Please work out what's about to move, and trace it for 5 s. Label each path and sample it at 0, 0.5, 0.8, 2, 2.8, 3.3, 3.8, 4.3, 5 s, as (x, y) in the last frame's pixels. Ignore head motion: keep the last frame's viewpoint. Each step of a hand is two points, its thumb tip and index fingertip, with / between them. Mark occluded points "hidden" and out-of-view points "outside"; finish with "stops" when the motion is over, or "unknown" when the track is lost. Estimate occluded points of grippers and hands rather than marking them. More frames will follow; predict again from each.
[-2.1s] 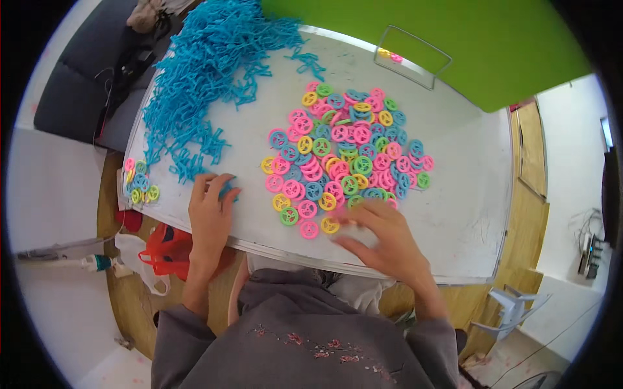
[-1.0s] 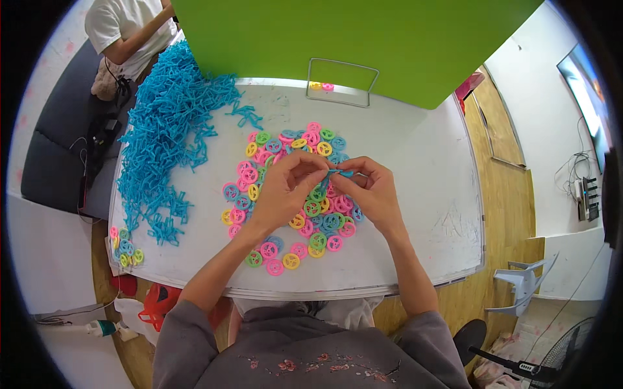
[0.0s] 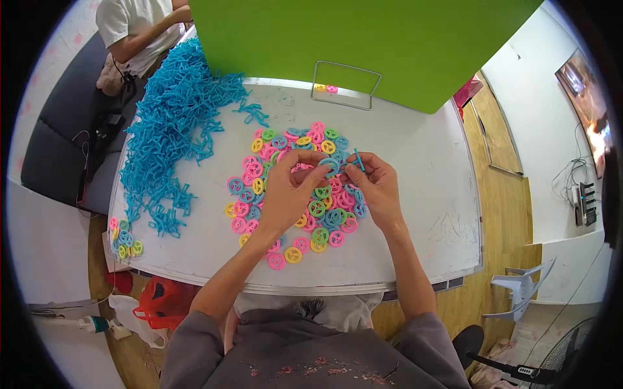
blue toy bicycle frame: (356, 163) (350, 166) (346, 171) (338, 176) (327, 186) (441, 199) (370, 164) (343, 172) (340, 187)
blue plastic wheel: (330, 166) (327, 169) (326, 171) (323, 174) (314, 184) (432, 189) (359, 152) (339, 157) (348, 184)
left hand: (325, 168)/(321, 159) (322, 172)/(321, 164) (320, 171)/(322, 161) (318, 174)/(320, 166) (308, 180)/(311, 173) (191, 205)/(186, 190) (274, 171)/(272, 163) (313, 177)/(310, 168) (314, 185)/(311, 177)
right hand: (349, 167)/(346, 159) (344, 172)/(340, 167) (338, 177)/(342, 168) (339, 177)/(340, 171) (331, 185)/(330, 179) (445, 188)/(442, 186) (376, 171)/(372, 156) (345, 171)/(348, 166) (334, 185)/(330, 181)

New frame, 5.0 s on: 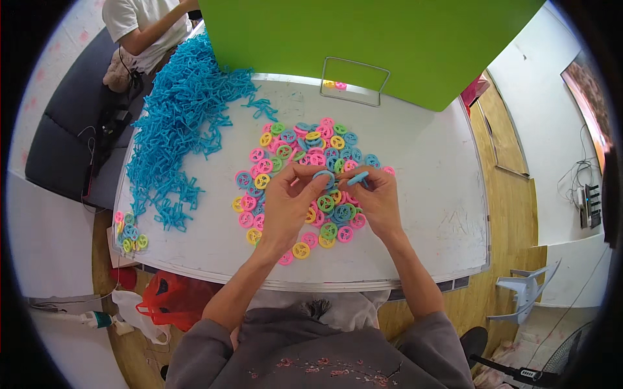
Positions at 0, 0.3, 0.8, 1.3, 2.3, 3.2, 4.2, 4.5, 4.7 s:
blue toy bicycle frame: (350, 181) (351, 182) (350, 179) (348, 180) (395, 195) (449, 210) stops
blue plastic wheel: (358, 178) (358, 177) (361, 173) (363, 175) (401, 181) (439, 205) stops
blue plastic wheel: (324, 179) (324, 180) (330, 182) (335, 185) (387, 212) (449, 222) stops
blue toy bicycle frame: hidden hidden hidden hidden hidden (202, 198) (349, 210) (345, 215) (342, 217)
blue plastic wheel: hidden hidden hidden hidden hidden hidden (302, 209) (317, 216) (316, 218)
left hand: (324, 179)/(321, 171) (321, 176)/(319, 171) (320, 181)/(323, 174) (321, 186)/(325, 183) (331, 213)/(331, 189) (200, 189)/(198, 185) (302, 207)/(296, 199) (313, 218)/(312, 207) (313, 220)/(314, 209)
right hand: (344, 180)/(340, 176) (341, 183)/(338, 178) (349, 178)/(343, 175) (353, 179)/(348, 181) (399, 191)/(403, 176) (384, 202)/(388, 180) (342, 218)/(340, 204) (337, 222)/(336, 209) (334, 223)/(333, 212)

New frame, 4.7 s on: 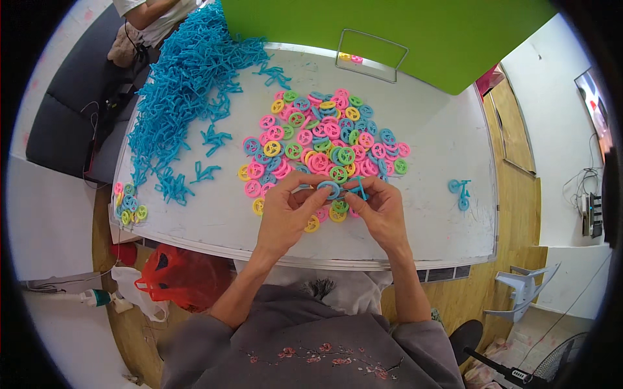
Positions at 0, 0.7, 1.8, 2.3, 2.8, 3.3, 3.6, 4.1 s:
blue toy bicycle frame: (355, 190) (344, 188) (339, 202) (334, 207) (340, 192) (350, 218) (355, 190) (353, 188)
blue plastic wheel: (328, 190) (332, 186) (325, 190) (321, 194) (327, 189) (363, 213) (360, 185) (360, 185)
left hand: (325, 191)/(326, 180) (325, 191)/(327, 173) (315, 184)/(322, 181) (315, 188)/(320, 181) (320, 186)/(326, 174) (323, 192)/(326, 181) (296, 206)/(297, 194) (290, 207)/(298, 190)
right hand: (346, 196)/(346, 185) (345, 193)/(349, 179) (338, 194)/(345, 187) (333, 197)/(339, 191) (348, 198)/(349, 181) (359, 217)/(360, 201) (358, 201)/(360, 186) (351, 198)/(356, 186)

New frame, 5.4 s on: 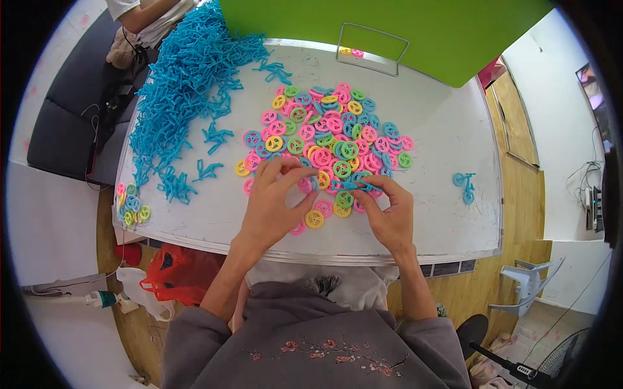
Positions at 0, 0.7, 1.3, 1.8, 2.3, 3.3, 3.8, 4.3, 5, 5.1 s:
blue toy bicycle frame: (354, 186) (344, 195) (342, 197) (345, 200) (342, 193) (343, 187) (345, 196) (354, 199) (463, 184) (464, 188)
blue plastic wheel: (363, 180) (359, 193) (358, 195) (360, 197) (358, 190) (360, 181) (365, 192) (369, 198) (449, 182) (459, 180)
blue plastic wheel: (312, 183) (321, 190) (319, 189) (323, 193) (325, 193) (328, 187) (328, 196) (339, 202) (447, 192) (446, 192)
left hand: (309, 193)/(309, 173) (319, 186)/(318, 184) (318, 187)/(316, 183) (322, 189)/(320, 187) (316, 189)/(326, 177) (314, 185)/(324, 176) (323, 202)/(331, 184) (336, 206)/(341, 189) (221, 171)/(221, 162) (223, 172)/(223, 163)
right hand: (355, 194)/(360, 183) (353, 198)/(352, 188) (353, 200)/(352, 192) (353, 201)/(353, 195) (341, 199)/(344, 194) (345, 192)/(347, 185) (356, 197)/(358, 187) (363, 205)/(369, 194) (465, 184)/(478, 174) (448, 182)/(462, 169)

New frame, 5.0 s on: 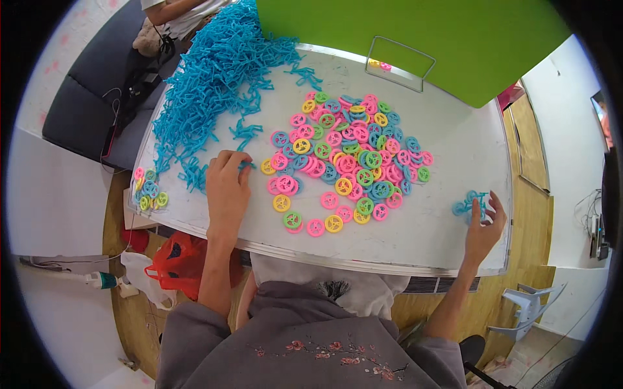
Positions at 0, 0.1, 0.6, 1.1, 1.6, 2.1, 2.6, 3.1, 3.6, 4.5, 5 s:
blue toy bicycle frame: (247, 165) (249, 165) (341, 197) (376, 199) (368, 208) (368, 204) (375, 200) (371, 200) (364, 195) (387, 189) (373, 193)
blue plastic wheel: hidden hidden hidden (330, 176) (347, 198) (345, 193) (353, 195) (351, 197) (341, 191) (383, 214) (367, 217)
blue plastic wheel: hidden hidden hidden hidden hidden hidden hidden hidden hidden (301, 164) (344, 192)
left hand: (245, 168)/(246, 159) (247, 169)/(249, 160) (325, 192)/(325, 184) (329, 178)/(332, 162) (348, 194)/(346, 189) (346, 189)/(344, 187) (344, 191)/(345, 188) (346, 194)/(347, 185) (344, 199)/(346, 183) (296, 173)/(298, 163) (343, 194)/(343, 185)
right hand: (477, 202)/(491, 193) (462, 198)/(476, 187) (338, 209)/(345, 189) (373, 204)/(377, 194) (368, 211)/(366, 199) (362, 209)/(362, 199) (365, 199)/(361, 198) (370, 202)/(372, 195) (373, 209)/(371, 190) (379, 189)/(380, 182) (360, 193)/(363, 190)

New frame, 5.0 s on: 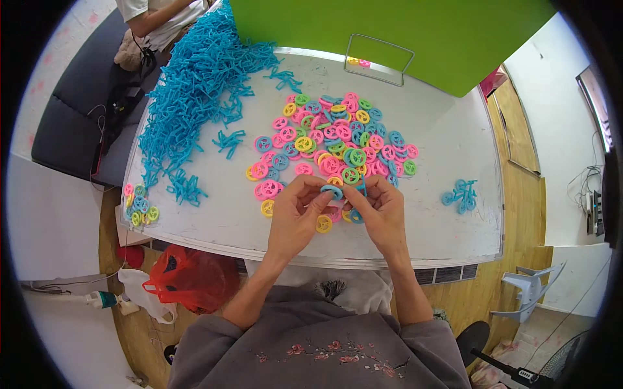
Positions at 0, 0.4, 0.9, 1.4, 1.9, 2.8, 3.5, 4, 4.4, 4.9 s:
blue toy bicycle frame: (360, 191) (360, 193) (350, 188) (360, 192) (355, 196) (334, 199) (339, 194) (340, 197) (347, 199) (344, 200)
blue plastic wheel: (356, 215) (358, 219) (350, 216) (360, 218) (352, 214) (331, 215) (335, 212) (338, 212) stops
blue plastic wheel: (331, 193) (329, 194) (325, 191) (340, 194) (336, 193) (324, 193) (330, 186) (335, 187) stops
left hand: (330, 194)/(330, 185) (329, 194)/(327, 187) (322, 191)/(319, 187) (333, 196)/(335, 185) (336, 195)/(336, 180) (317, 193)/(321, 179) (318, 186)/(324, 176) (325, 187)/(329, 176) (326, 186)/(329, 175) (331, 184)/(336, 175)
right hand: (347, 192)/(350, 188) (345, 196)/(350, 192) (341, 189)/(341, 179) (353, 194)/(349, 191) (353, 199)/(355, 190) (334, 198)/(336, 189) (336, 192)/(337, 183) (343, 193)/(341, 187) (345, 193)/(344, 190) (346, 192)/(344, 185)

